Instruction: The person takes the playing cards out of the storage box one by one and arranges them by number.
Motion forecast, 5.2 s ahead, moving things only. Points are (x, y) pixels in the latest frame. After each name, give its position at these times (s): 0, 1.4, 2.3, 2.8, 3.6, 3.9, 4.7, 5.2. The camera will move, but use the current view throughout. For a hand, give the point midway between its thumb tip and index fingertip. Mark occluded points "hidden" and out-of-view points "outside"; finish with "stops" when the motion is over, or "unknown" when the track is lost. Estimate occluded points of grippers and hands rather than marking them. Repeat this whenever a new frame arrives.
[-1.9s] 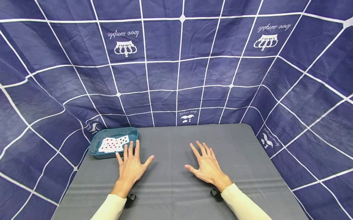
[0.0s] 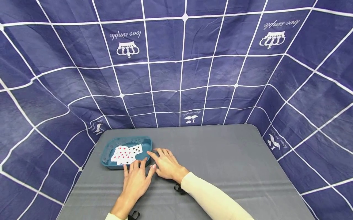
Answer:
teal plastic storage box: (126, 152) (147, 158) (161, 163) (169, 162) stops
red diamonds playing card: (124, 155) (140, 161) (154, 165) (161, 164) stops
black spades playing card: (136, 150) (152, 155) (165, 160) (172, 158) stops
left hand: (148, 164) (130, 163) (143, 167) (151, 165) stops
right hand: (146, 160) (164, 169) (182, 174) (189, 172) (168, 162) (162, 164) (159, 169) (157, 171)

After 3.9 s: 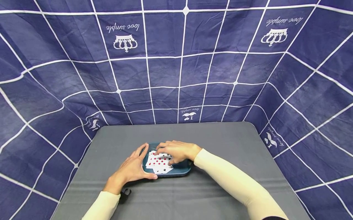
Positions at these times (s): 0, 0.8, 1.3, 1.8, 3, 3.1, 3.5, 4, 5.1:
red diamonds playing card: (160, 161) (159, 162) (159, 162) (159, 160) (197, 159) (199, 160) (205, 171) (205, 175) (205, 178)
right hand: (159, 162) (157, 166) (155, 168) (155, 164) (192, 165) (195, 167) (201, 179) (201, 183) (192, 169)

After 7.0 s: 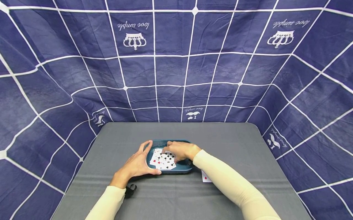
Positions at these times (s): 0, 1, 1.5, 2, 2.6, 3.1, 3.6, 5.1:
black spades playing card: (170, 156) (169, 155) (169, 154) (173, 150) (186, 150) (200, 151) (211, 157) (224, 172)
right hand: (166, 160) (164, 161) (164, 159) (168, 153) (180, 152) (195, 155) (205, 160) (218, 175)

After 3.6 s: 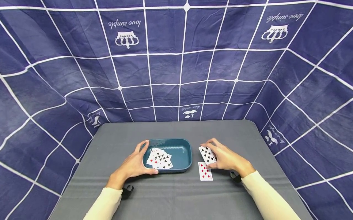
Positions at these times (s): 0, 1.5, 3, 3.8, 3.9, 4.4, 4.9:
black spades playing card: (207, 155) (221, 170) (220, 171) (220, 176) (220, 176) (220, 176) hidden
left hand: (150, 157) (150, 157) (150, 157) (150, 155) (149, 153) (149, 149) (149, 149)
right hand: (202, 158) (215, 173) (211, 170) (185, 155) (181, 154) (166, 153) (161, 157)

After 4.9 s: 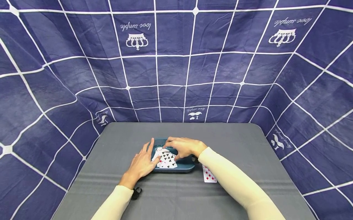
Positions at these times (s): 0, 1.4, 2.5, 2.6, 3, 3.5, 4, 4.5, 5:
black clubs playing card: (167, 158) (168, 157) (167, 157) (167, 157) (168, 157) (169, 158) (170, 157) (175, 155) (187, 153)
right hand: (166, 156) (165, 162) (163, 163) (163, 163) (164, 163) (163, 164) (166, 162) (170, 159) (182, 157)

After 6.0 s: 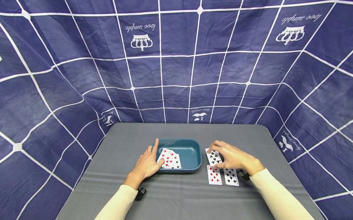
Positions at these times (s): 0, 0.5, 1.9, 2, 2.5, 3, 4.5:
black clubs playing card: (214, 157) (225, 160) (249, 174) (249, 174) (249, 175) (248, 175) (246, 178)
right hand: (209, 162) (220, 166) (244, 182) (244, 182) (244, 182) (244, 183) (212, 160)

